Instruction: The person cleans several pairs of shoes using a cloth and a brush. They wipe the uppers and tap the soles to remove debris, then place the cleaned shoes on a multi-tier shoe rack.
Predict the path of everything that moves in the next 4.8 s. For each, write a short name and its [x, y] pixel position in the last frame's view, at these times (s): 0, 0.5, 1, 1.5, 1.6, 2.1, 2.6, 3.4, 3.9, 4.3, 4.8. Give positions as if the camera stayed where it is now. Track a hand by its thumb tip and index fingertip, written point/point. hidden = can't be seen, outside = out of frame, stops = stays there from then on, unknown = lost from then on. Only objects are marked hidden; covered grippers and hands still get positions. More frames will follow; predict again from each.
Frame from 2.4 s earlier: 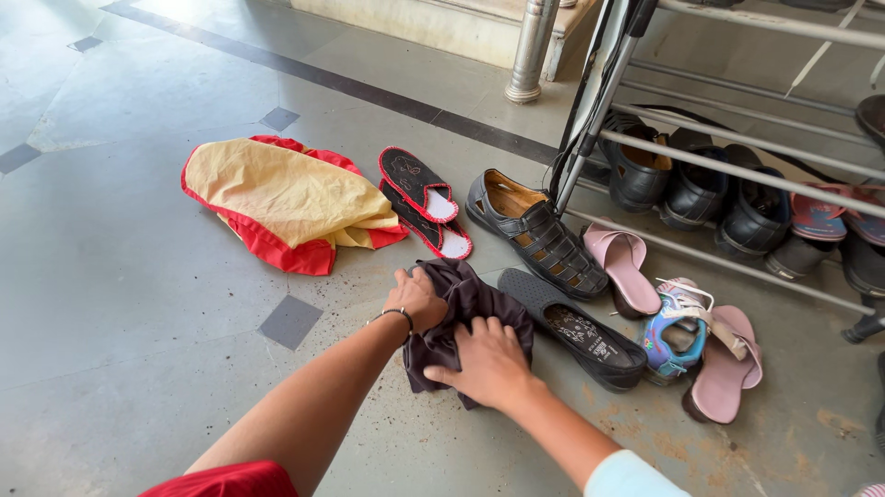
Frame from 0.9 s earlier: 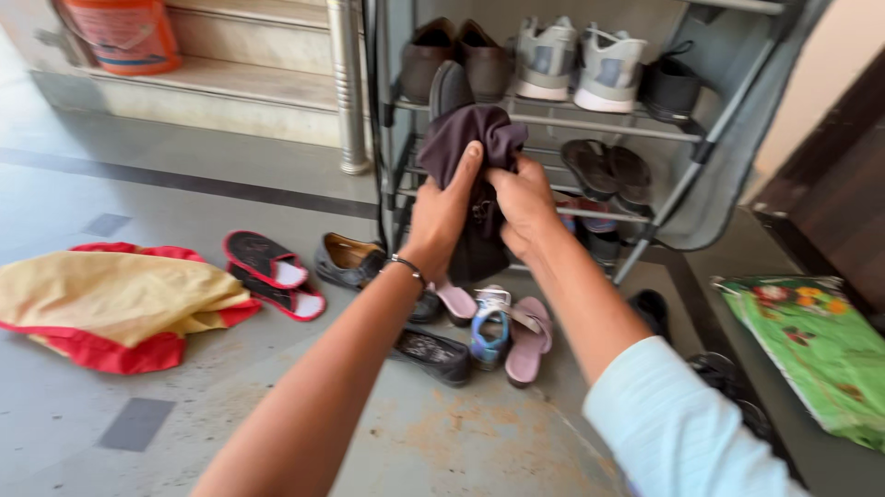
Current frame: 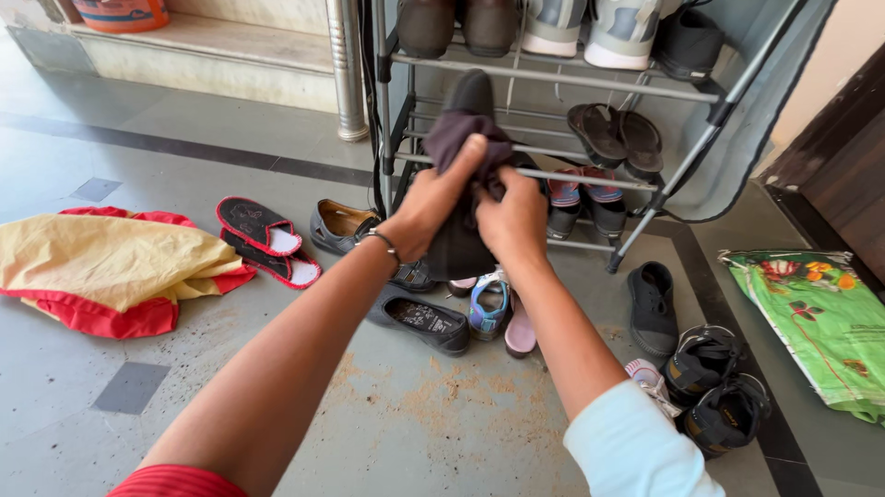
dark purple cloth: [467, 155] [482, 179] [459, 171] [448, 174] [444, 175] [450, 170] [475, 176] [482, 194] [470, 185] [460, 177] [463, 210]
black slip-on shoe: [465, 177] [460, 194] [441, 186] [431, 174] [424, 170] [437, 177] [455, 174] [463, 191] [447, 204] [436, 172] [463, 180]
left hand: [478, 139]/[478, 176] [462, 146]/[454, 195] [446, 143]/[454, 184] [443, 132]/[438, 168] [426, 124]/[410, 166] [420, 135]/[446, 168] [453, 134]/[451, 172] [445, 155]/[468, 186] [444, 162]/[442, 199] [425, 126]/[430, 174] [461, 137]/[445, 179]
right hand: [478, 182]/[491, 175] [493, 175]/[484, 187] [465, 201]/[457, 181] [468, 210]/[463, 197] [479, 207]/[475, 196] [458, 172]/[470, 159] [461, 155]/[444, 143] [483, 186]/[473, 176] [452, 190]/[445, 177] [444, 185]/[444, 162] [464, 154]/[457, 149]

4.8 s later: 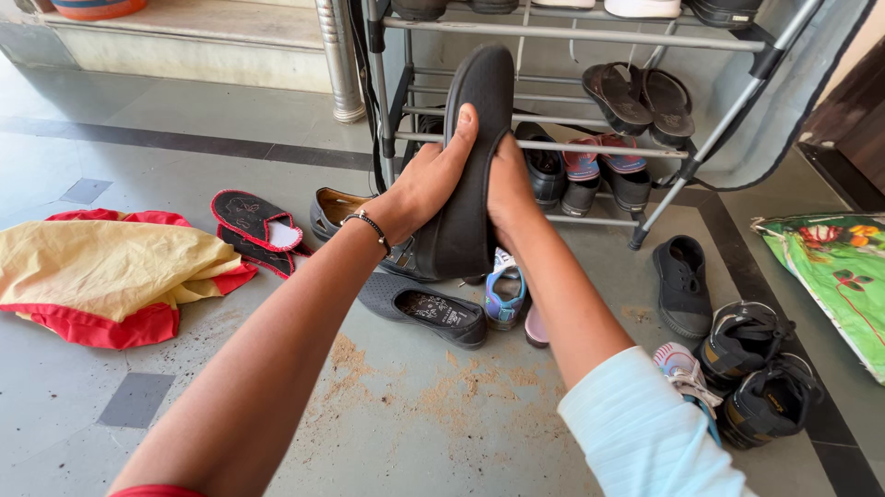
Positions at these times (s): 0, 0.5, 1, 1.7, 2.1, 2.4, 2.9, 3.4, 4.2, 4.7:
dark purple cloth: [480, 196] [507, 242] [655, 83] [592, 165] [625, 156] [579, 188] [555, 181] [540, 131] [524, 241] [524, 213]
black slip-on shoe: [470, 163] [435, 133] [517, 186] [412, 83] [474, 153] [492, 135] [465, 131] [476, 203] [423, 207] [460, 242]
left hand: [467, 112]/[449, 163] [450, 100]/[400, 106] [542, 156]/[513, 173] [373, 17]/[404, 61] [463, 89]/[436, 131] [515, 158]/[458, 99] [428, 125]/[426, 124] [459, 186]/[464, 178] [395, 158]/[424, 188] [515, 189]/[484, 223]
right hand: [471, 133]/[462, 128] [485, 192]/[488, 183] [633, 33]/[610, 42] [479, 188]/[497, 165] [527, 153]/[519, 142] [500, 178]/[512, 162] [465, 209]/[478, 181] [495, 139]/[508, 125] [439, 232]/[429, 213] [498, 152]/[499, 155]

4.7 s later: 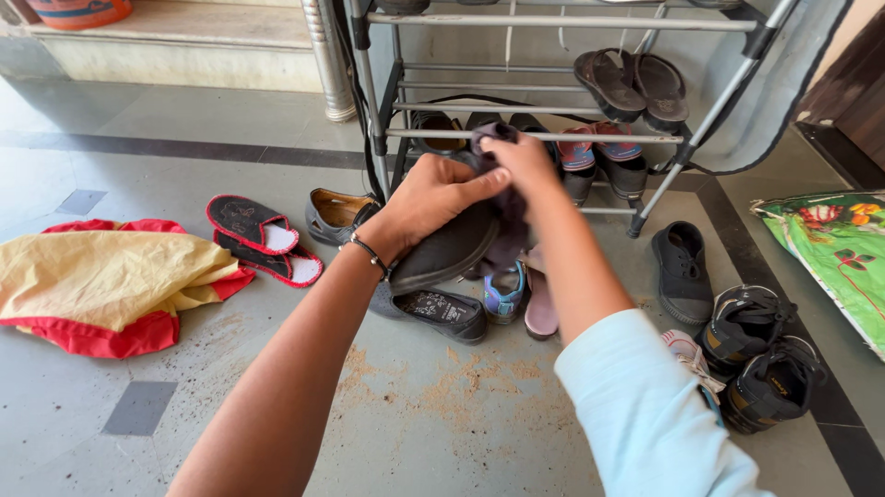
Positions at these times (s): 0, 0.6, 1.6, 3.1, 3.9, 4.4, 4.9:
dark purple cloth: [505, 200] [482, 240] [453, 131] [334, 245] stops
black slip-on shoe: [449, 235] [459, 179] [409, 145] [305, 98] outside [545, 63] outside
left hand: [500, 177]/[473, 214] [445, 118]/[453, 143] [384, 107]/[454, 118] [269, 39]/[292, 56] outside outside outside
right hand: [485, 142]/[487, 145] [471, 163]/[453, 175] [438, 174]/[457, 143] [379, 181]/[394, 118] [430, 151]/[429, 76] [551, 65]/[565, 66] outside

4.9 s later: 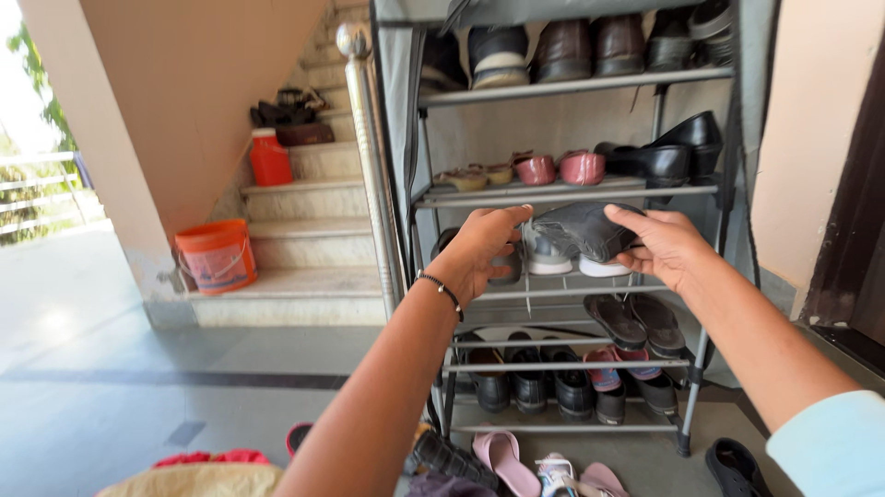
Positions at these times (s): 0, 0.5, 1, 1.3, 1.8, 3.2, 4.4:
black slip-on shoe: [584, 232] [626, 227] [712, 211] [753, 220] [789, 189] [613, 263] [568, 321]
left hand: [525, 211]/[514, 218] [581, 187]/[580, 202] [567, 207]/[569, 220] [582, 207]/[586, 222] [632, 143]/[635, 162] [644, 211]/[607, 203] [560, 313]/[564, 331]
right hand: [610, 212]/[611, 226] [633, 205]/[626, 223] [708, 199]/[713, 209] [751, 210]/[761, 221] [788, 173]/[786, 185] [613, 203]/[622, 231] [569, 343]/[581, 337]

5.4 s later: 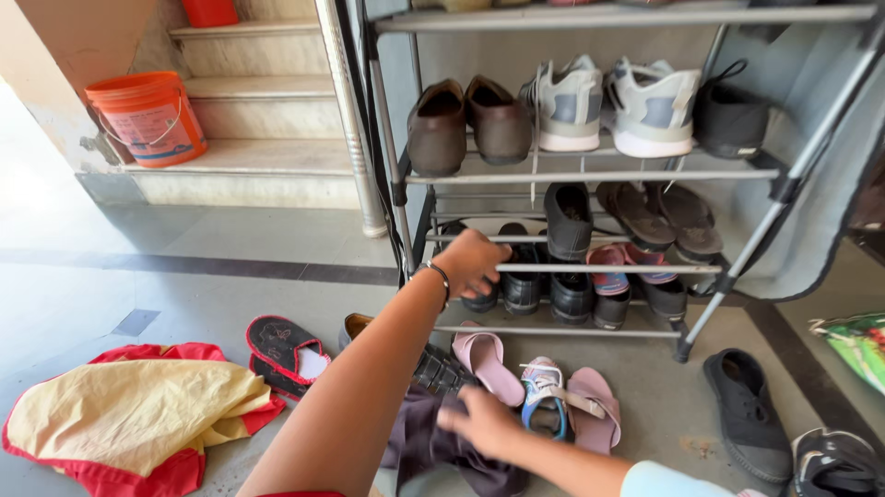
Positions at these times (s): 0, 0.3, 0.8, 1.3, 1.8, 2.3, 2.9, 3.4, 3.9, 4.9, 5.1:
dark purple cloth: [440, 439] [545, 308] [550, 367] [540, 325] [609, 284] [593, 275] [612, 286] [577, 294] [593, 305] [573, 254] [577, 276]
black slip-on shoe: hidden [471, 461] [433, 434] [554, 326] [658, 216] [584, 222] [537, 284] [589, 326] [559, 349] [539, 242] [544, 246]
left hand: [512, 251]/[500, 265] [531, 328]/[508, 308] [517, 416]/[508, 409] [553, 239]/[530, 280] [549, 50]/[550, 68] [533, 169]/[545, 189] [489, 207]/[499, 236] [615, 229]/[567, 269] [585, 197]/[523, 227] [520, 127]/[539, 176] [533, 123]/[538, 175]
right hand: [443, 419]/[462, 402] [544, 288]/[556, 285] [548, 302]/[566, 292] [547, 268]/[541, 282] [636, 227]/[589, 231] [617, 209]/[583, 221] [552, 325]/[580, 283] [574, 251]/[579, 246] [555, 303]/[545, 284] [515, 310]/[524, 259] [519, 307]/[527, 257]

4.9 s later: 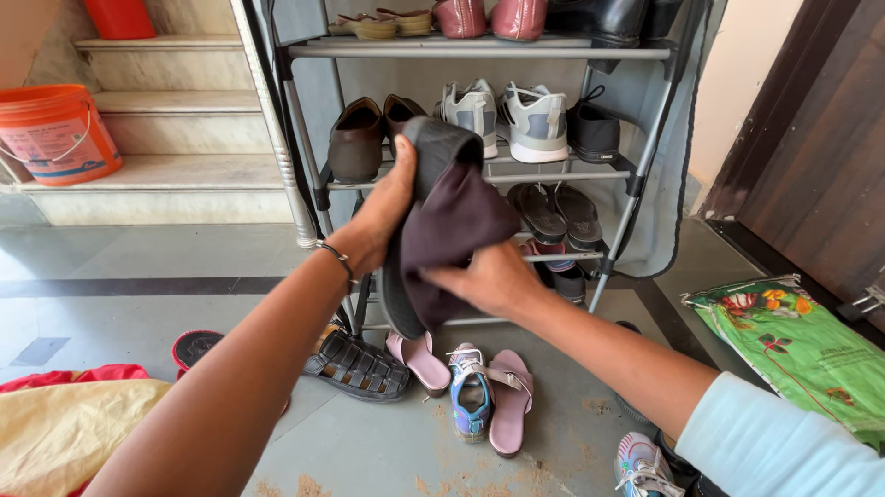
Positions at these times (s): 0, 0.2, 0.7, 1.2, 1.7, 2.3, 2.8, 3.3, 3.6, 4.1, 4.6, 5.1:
dark purple cloth: [456, 235] [463, 253] [460, 284] [500, 219] [520, 155] [512, 159] [475, 266] [477, 136] [430, 308] [416, 272] [421, 303] [439, 323]
black slip-on shoe: [422, 224] [425, 225] [462, 224] [430, 231] [411, 193] [460, 165] [398, 148] [425, 210] [379, 189] [421, 206] [477, 255] [499, 239]
left hand: [405, 138]/[434, 178] [415, 135]/[433, 177] [484, 166]/[472, 192] [438, 134]/[448, 159] [424, 128]/[409, 129] [416, 73]/[448, 108] [354, 117]/[346, 122] [423, 167]/[400, 166] [339, 116]/[348, 129] [416, 132]/[432, 174] [510, 226]/[491, 222] [509, 243]/[497, 179]
right hand: [415, 282]/[423, 244] [420, 281]/[426, 243] [455, 258]/[441, 240] [437, 261]/[447, 208] [543, 115]/[534, 97] [521, 138]/[492, 136] [493, 226]/[474, 227] [471, 172]/[488, 132] [450, 296]/[454, 289] [396, 295]/[413, 239] [421, 344]/[422, 320] [447, 286]/[450, 273]

